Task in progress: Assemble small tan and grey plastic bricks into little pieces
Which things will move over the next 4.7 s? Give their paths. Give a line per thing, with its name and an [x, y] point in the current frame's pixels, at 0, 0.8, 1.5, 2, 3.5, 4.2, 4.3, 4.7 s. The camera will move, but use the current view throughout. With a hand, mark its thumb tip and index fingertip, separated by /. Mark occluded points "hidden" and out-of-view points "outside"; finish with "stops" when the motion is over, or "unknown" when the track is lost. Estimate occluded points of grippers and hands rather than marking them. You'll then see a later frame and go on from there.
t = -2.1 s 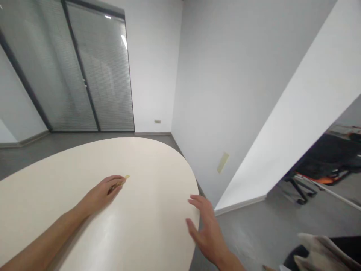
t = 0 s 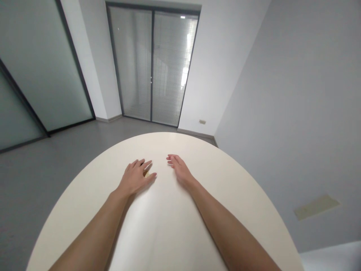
left hand: [154, 173]/[152, 162] [149, 165]/[149, 168] [146, 157]/[149, 160] [150, 169]/[148, 164] [153, 166]/[149, 166] [153, 166]/[150, 167] [153, 166]/[150, 165] [177, 169]/[177, 162]
right hand: [172, 156]/[168, 157] [198, 164]/[191, 169] [196, 164]/[190, 169] [195, 165]/[190, 170] [195, 166]/[189, 171] [194, 167]/[189, 171] [194, 166]/[189, 171] [194, 169]/[190, 168]

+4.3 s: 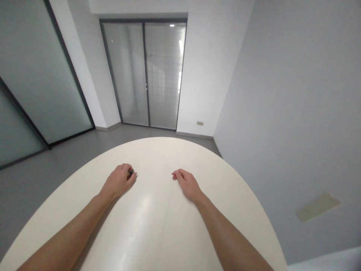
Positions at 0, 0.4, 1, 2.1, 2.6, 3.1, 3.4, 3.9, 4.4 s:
pile of small tan, grey and white bricks: [130, 174] [123, 176] [123, 176] [123, 176] [123, 176] [124, 171] [125, 171] [123, 176] [123, 176]
small tan brick piece: hidden hidden hidden hidden hidden hidden hidden [158, 175] [166, 179]
left hand: [135, 173]/[133, 172] [158, 175]/[160, 167] [166, 182]/[167, 172] [164, 181]/[166, 174] [155, 173]/[157, 168] [132, 171]/[129, 163] [130, 171]/[128, 163] [156, 177]/[160, 164] [162, 180]/[167, 171]
right hand: [176, 171]/[172, 176] [177, 173]/[174, 173] [174, 181]/[176, 169] [171, 183]/[176, 169] stops

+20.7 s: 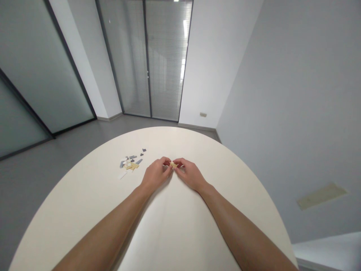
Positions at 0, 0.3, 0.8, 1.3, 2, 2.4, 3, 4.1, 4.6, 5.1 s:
small tan brick piece: [174, 165] [174, 165] [173, 165] [172, 167] [172, 166] [172, 167] [171, 168] [196, 154] [200, 155] [201, 155]
right hand: [175, 167]/[172, 163] [175, 167]/[173, 164] [176, 168]/[174, 165] [173, 168]/[174, 167] [176, 166]/[174, 166] [175, 167]/[175, 167] [174, 171]/[174, 170] [187, 161]/[195, 154] [190, 161]/[198, 156] [189, 161]/[199, 154]

